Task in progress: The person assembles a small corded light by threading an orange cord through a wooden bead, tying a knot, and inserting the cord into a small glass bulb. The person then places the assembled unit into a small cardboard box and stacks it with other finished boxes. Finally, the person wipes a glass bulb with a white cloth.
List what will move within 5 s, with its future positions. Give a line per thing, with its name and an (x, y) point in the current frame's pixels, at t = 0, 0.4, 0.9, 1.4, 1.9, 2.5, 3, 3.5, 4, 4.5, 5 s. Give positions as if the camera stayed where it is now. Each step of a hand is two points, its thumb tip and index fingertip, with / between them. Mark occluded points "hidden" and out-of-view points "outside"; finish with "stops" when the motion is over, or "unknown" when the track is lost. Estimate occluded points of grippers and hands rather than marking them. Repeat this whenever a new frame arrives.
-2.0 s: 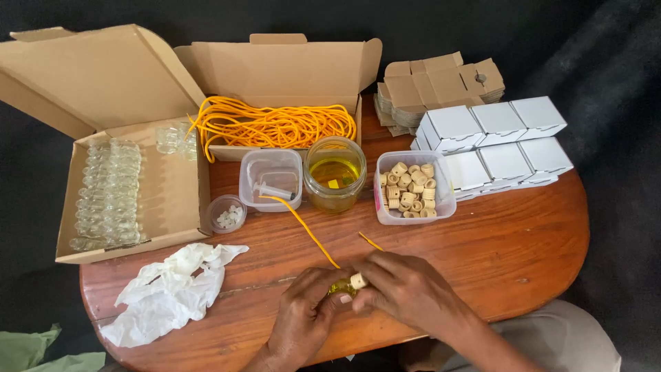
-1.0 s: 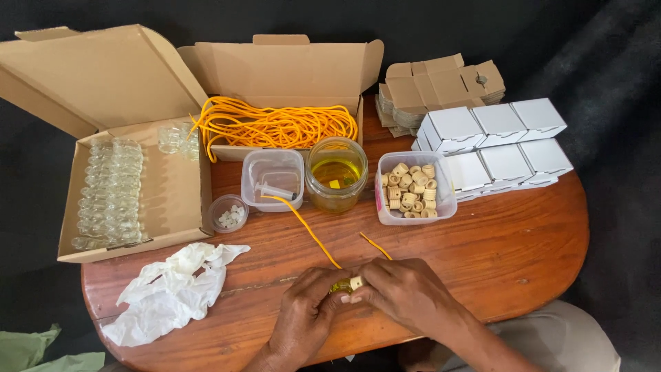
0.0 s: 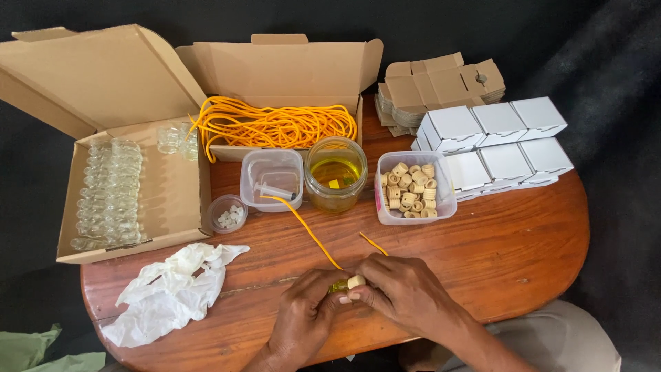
small glass bottle of yellow liquid: (339, 286) (342, 294) (305, 253) (303, 251) stops
wooden bottle cap: (356, 282) (335, 266) (310, 248) (302, 244) stops
short orange cord: (326, 253) (326, 253) (326, 253) (326, 253) (326, 253) (326, 253) (326, 253) (326, 253) (326, 253) (318, 297) (326, 304)
left hand: (348, 291)/(350, 278) (344, 296)/(349, 280) (313, 256)/(307, 245) (296, 268)/(304, 251) (349, 298)/(354, 289) (349, 295)/(355, 288) (349, 296)/(356, 288) (348, 310)/(338, 276) (350, 293)/(349, 277) (338, 287)/(343, 279) (342, 283)/(343, 278)
right hand: (351, 288)/(372, 289) (350, 289)/(367, 296) (424, 202)/(414, 191) (430, 205)/(423, 205) (418, 206)/(427, 218) (406, 215)/(406, 224) (409, 212)/(419, 208) (386, 262)/(376, 266) (348, 286)/(346, 298) (371, 248)/(365, 235) (393, 261)/(388, 251)

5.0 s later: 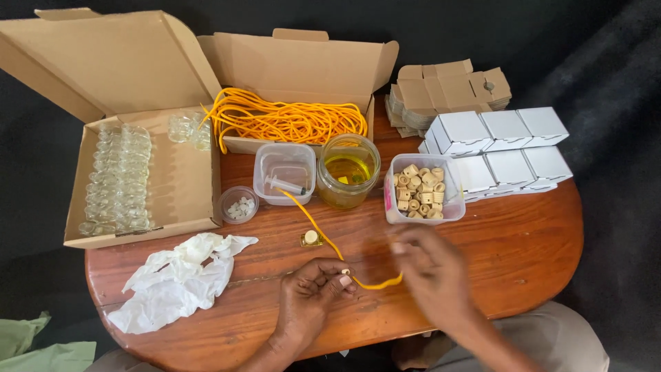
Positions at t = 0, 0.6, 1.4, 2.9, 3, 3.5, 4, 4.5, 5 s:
short orange cord: (362, 284) (436, 254) (453, 280) (362, 272) (360, 270) (377, 274) (376, 276) (375, 263) (364, 285)
small wooden bead: (345, 272) (350, 279) (352, 283) (345, 275) (345, 273) (363, 273) (350, 280) (339, 269) hidden
left hand: (348, 276)/(349, 271) (355, 287)/(351, 278) (359, 290)/(355, 282) (291, 256)/(286, 255) (300, 257)/(296, 251) (335, 281)/(339, 284) (348, 287)/(349, 298) (330, 272)/(332, 284) (332, 275)/(332, 267)
right hand: (400, 256)/(396, 246) (413, 282)/(411, 280) (363, 286)/(364, 287) (375, 288)/(360, 245) (394, 287)/(383, 250) (377, 292)/(373, 280) (381, 282)/(385, 280) (425, 260)/(421, 262) (380, 298)/(363, 292)

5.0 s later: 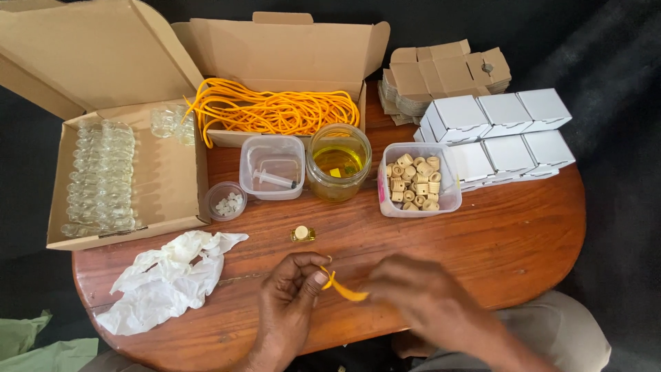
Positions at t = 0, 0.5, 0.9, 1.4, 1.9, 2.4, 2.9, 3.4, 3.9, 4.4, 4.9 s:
short orange cord: (348, 292) (327, 263) (366, 285) (396, 260) (340, 276) (281, 298) (277, 298) (343, 291) (325, 288) (380, 298) (386, 305)
small wooden bead: hidden hidden hidden hidden (241, 298) (251, 311) (263, 301) (299, 303) (338, 306) (380, 309) (393, 343)
left hand: (325, 271)/(326, 263) (348, 293)/(347, 286) (358, 303)/(361, 292) (332, 293)/(338, 277) (260, 296)/(283, 293) (358, 304)/(352, 301) (344, 286)/(354, 303) (318, 271)/(325, 261) (291, 252)/(300, 251) (292, 248)/(286, 244) (310, 239)/(308, 231)
right hand: (374, 296)/(356, 290) (359, 306)/(347, 294) (415, 259)/(399, 267) (497, 208)/(491, 220) (414, 245)/(410, 251) (367, 290)/(374, 300) (356, 288)/(347, 278) (375, 260)/(373, 264) (381, 256)/(379, 256) (439, 242)/(432, 239) (373, 243)/(364, 233)

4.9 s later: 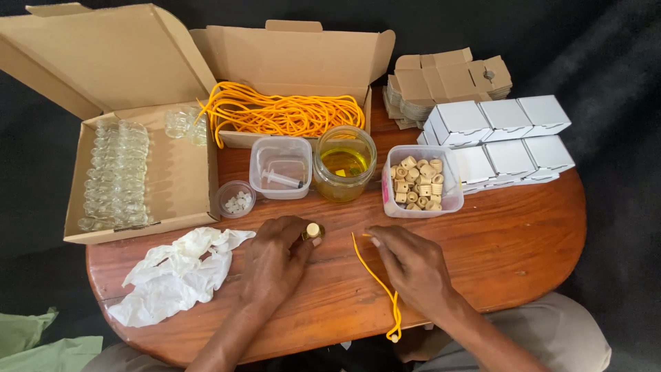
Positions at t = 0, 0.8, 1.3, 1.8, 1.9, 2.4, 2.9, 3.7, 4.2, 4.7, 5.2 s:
small glass bottle of yellow liquid: (312, 235) (353, 281) (348, 271) (351, 311) (352, 307) (347, 278) (357, 281) (344, 268) (341, 266) (338, 263) (338, 255)
wooden bottle cap: (313, 229) (363, 276) (371, 268) (370, 271) (370, 271) (370, 274) (370, 280) (362, 268) (354, 265) (367, 254) (379, 244)
short orange cord: (390, 297) (391, 323) stops
left hand: (316, 237)/(314, 229) (359, 287)/(361, 279) (359, 273)/(365, 276) (358, 285)/(360, 313) (355, 282)/(361, 305) (352, 283)/(357, 270) (359, 283)/(368, 291) (355, 274)/(358, 260) (352, 275)/(349, 258) (351, 274)/(348, 255) (342, 265)/(342, 247)
right hand: (377, 241)/(369, 231) (353, 281)/(366, 283) (356, 262)/(387, 275) (361, 294)/(393, 301) (358, 288)/(390, 297) (352, 262)/(385, 286) (357, 287)/(384, 286) (353, 292)/(355, 244) (357, 280)/(341, 253) (369, 267)/(344, 263) (381, 247)/(375, 235)

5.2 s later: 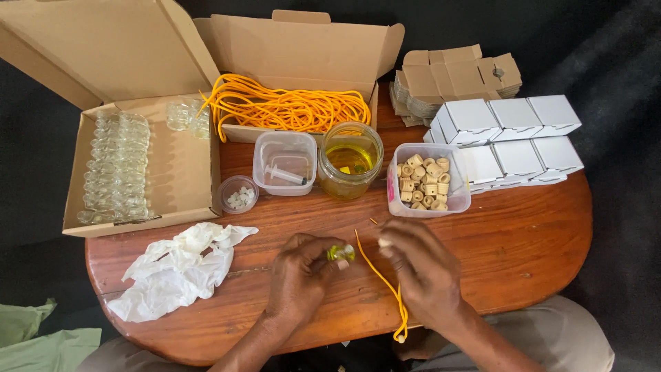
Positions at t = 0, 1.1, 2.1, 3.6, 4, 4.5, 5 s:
small glass bottle of yellow liquid: (341, 253) (312, 228) stops
wooden bottle cap: (384, 243) (357, 265) (343, 256) (340, 255) (342, 258) (344, 261) (341, 256)
short orange cord: (399, 300) (399, 300) (406, 327) (401, 318) (401, 318) (403, 312) (399, 300)
left hand: (345, 263)/(346, 245) (350, 269)/(350, 268) (348, 263)/(347, 248) (341, 260)/(345, 244) (340, 261)/(346, 241) (345, 263)/(353, 250) (343, 262)/(350, 241)
right hand: (385, 246)/(380, 234) (355, 261)/(353, 253) (371, 248)/(371, 249) (364, 264)/(356, 254) (362, 266)/(354, 256) (369, 270)/(354, 257) (375, 255)/(364, 256)

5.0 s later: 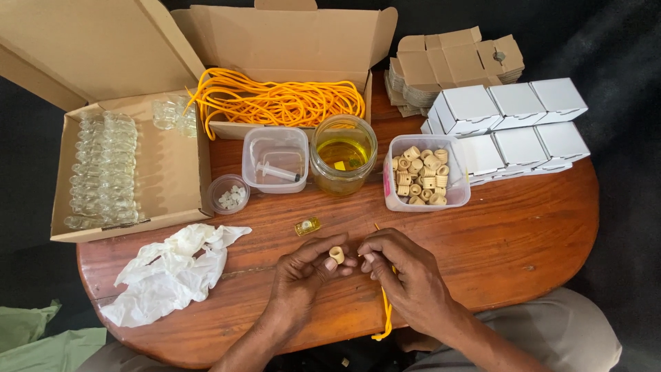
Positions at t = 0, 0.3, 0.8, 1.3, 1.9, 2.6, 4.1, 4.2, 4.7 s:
wooden bottle cap: (337, 254) (341, 258) (340, 259) (346, 265) (345, 266) (344, 263) (354, 268) stops
small wooden bead: hidden hidden hidden hidden (385, 336) (374, 339) stops
left hand: (339, 260)/(346, 238) (349, 270)/(346, 248) (348, 270)/(343, 250) (342, 265)/(353, 263) (346, 270)/(353, 258) (349, 273)/(346, 255) (350, 276)/(349, 254) (348, 273)/(349, 258) (342, 270)/(345, 267)
right hand: (372, 253)/(360, 254) (364, 262)/(356, 259) (364, 263)/(360, 262) (363, 268)/(359, 264) (362, 271)/(352, 264) (362, 274)/(354, 261) (360, 280)/(355, 262) (362, 278)/(358, 259) (354, 281)/(352, 262)

